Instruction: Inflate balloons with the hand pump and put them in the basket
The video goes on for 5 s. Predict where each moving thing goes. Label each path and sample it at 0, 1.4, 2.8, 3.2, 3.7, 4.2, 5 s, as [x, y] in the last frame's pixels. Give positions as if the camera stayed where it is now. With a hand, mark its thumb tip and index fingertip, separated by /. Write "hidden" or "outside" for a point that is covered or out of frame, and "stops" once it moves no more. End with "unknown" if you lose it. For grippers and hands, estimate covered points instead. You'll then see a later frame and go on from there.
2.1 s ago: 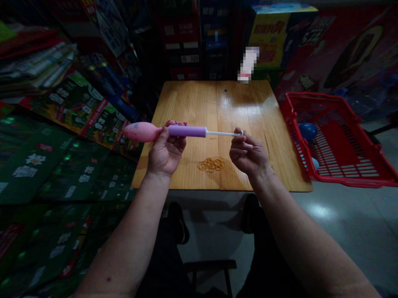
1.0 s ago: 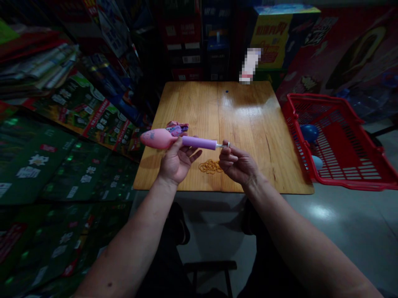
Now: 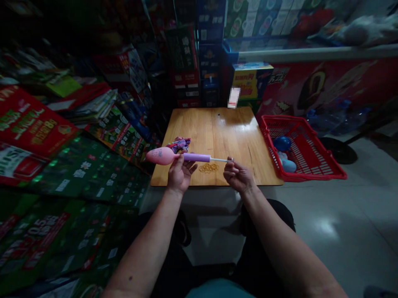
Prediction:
pink printed balloon: [161, 156] [155, 192] [143, 179] [122, 182] [122, 183] [135, 181] [147, 180]
purple hand pump: [197, 157] [218, 196] [203, 180] [185, 178] [188, 181] [192, 184] [203, 188]
left hand: [183, 156]/[186, 152] [196, 196]/[198, 183] [177, 178]/[182, 168] [164, 178]/[169, 167] [162, 180]/[169, 169] [170, 182]/[175, 174] [179, 186]/[184, 176]
right hand: [229, 162]/[230, 159] [247, 196]/[248, 192] [233, 181]/[231, 178] [244, 181]/[245, 178] [241, 184]/[242, 178] [239, 186]/[240, 182] [230, 189]/[230, 185]

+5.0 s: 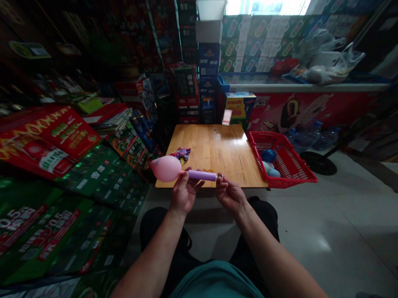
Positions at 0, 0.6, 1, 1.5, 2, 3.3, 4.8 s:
pink printed balloon: [166, 168] [161, 172] [160, 173] [156, 175] [154, 171] [166, 173] [164, 169]
purple hand pump: [202, 175] [201, 176] [199, 175] [196, 174] [194, 173] [203, 179] [202, 177]

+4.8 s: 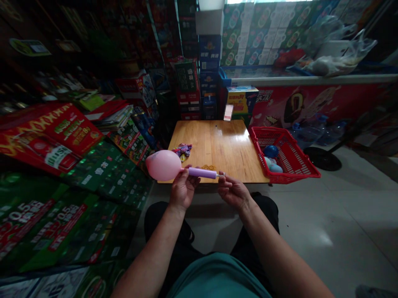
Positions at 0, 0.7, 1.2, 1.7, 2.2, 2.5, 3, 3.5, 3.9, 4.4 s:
pink printed balloon: [164, 165] [172, 154] [185, 145] [180, 140] [171, 144] [177, 144] [191, 144] [200, 150] [200, 172] [194, 174]
purple hand pump: [202, 172] [203, 159] [205, 153] [201, 152] [209, 151] [208, 153] [205, 156] stops
left hand: [186, 170]/[189, 166] [192, 157]/[192, 155] [198, 148]/[199, 148] [191, 146]/[191, 146] [181, 146]/[183, 145] [186, 147]/[187, 146] [201, 150]/[202, 150] [199, 151]/[197, 148] [203, 162]/[205, 161] [200, 162]/[200, 165]
right hand: [222, 175]/[221, 173] [217, 159]/[216, 158] [211, 152]/[212, 156] [206, 151]/[207, 154] [213, 152]/[215, 153] [213, 155]/[214, 153] [202, 151]/[200, 155] [203, 152]/[204, 156] [202, 161]/[203, 164] [200, 162]/[201, 164]

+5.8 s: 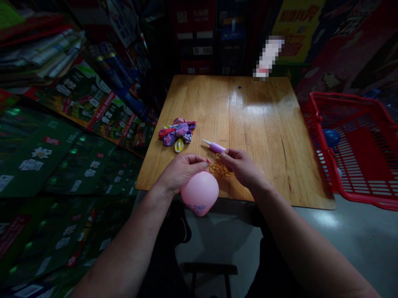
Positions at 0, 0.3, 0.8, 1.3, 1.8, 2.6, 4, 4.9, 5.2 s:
pink printed balloon: [200, 193] [207, 192] [208, 191] [211, 185] [213, 193] [209, 192] [213, 192] [206, 198] [214, 194]
orange rubber band: [218, 159] [219, 167] [221, 162] [221, 164] [225, 171] [223, 166] [221, 169] hidden hidden
left hand: [211, 164]/[209, 164] [218, 164]/[217, 165] [220, 164]/[215, 161] [222, 162]/[217, 157] [226, 171]/[229, 171] [223, 167]/[219, 166] [223, 167]/[220, 165] [221, 171]/[219, 172] [218, 164]/[212, 163]
right hand: [219, 153]/[222, 161] [217, 160]/[222, 169] [227, 156]/[226, 162] [220, 167]/[224, 169] [226, 169]/[232, 171] [227, 160]/[228, 166] [219, 164]/[224, 169] [220, 164]/[220, 168] [226, 158]/[227, 165]

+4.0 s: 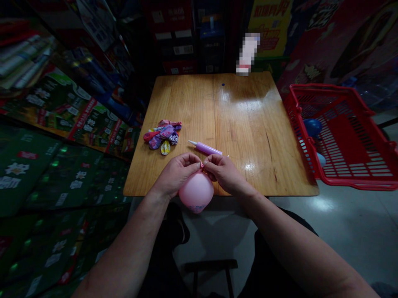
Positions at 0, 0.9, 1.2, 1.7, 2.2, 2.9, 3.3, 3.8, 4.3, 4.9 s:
pink printed balloon: [197, 191] [190, 197] [197, 193] [201, 163] [191, 147] [223, 136] [274, 126] [305, 128] [320, 149] [320, 149]
left hand: [204, 166]/[201, 164] [203, 170]/[202, 171] [197, 163]/[193, 162] [193, 150]/[200, 154] [222, 156]/[219, 153] [295, 147]/[277, 128] outside/[364, 122] outside/[388, 122] outside/[370, 116] [342, 222]/[322, 201]
right hand: [200, 163]/[206, 167] [201, 163]/[201, 167] [204, 156]/[207, 163] [204, 163]/[206, 160] [222, 165]/[218, 156] [290, 146]/[286, 146] [355, 144]/[351, 136] outside/[387, 145] [395, 143]/[386, 145] outside

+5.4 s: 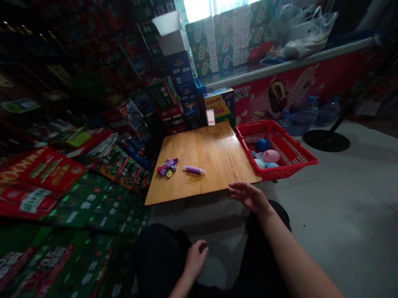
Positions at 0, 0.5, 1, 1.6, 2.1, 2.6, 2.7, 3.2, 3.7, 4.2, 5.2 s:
yellow printed balloon: [169, 173] [169, 173] [169, 173] [168, 173] [166, 173] [184, 173] [185, 172] [189, 170] stops
left hand: [207, 247]/[209, 246] [206, 281]/[210, 272] [188, 225]/[189, 237] [166, 171]/[165, 174] [160, 169]/[159, 171] [175, 168]/[174, 169] [176, 167]/[175, 168] [180, 166]/[180, 165] [179, 165]/[179, 165] [170, 164]/[168, 164] [173, 165]/[173, 167]
right hand: [244, 183]/[237, 185] [209, 237]/[211, 237] [208, 230]/[208, 230] [187, 168]/[188, 169] [183, 167]/[184, 168] [184, 165]/[184, 164] [185, 164]/[187, 163] [189, 163]/[191, 162] [192, 161]/[192, 161] [193, 160]/[196, 159] unknown

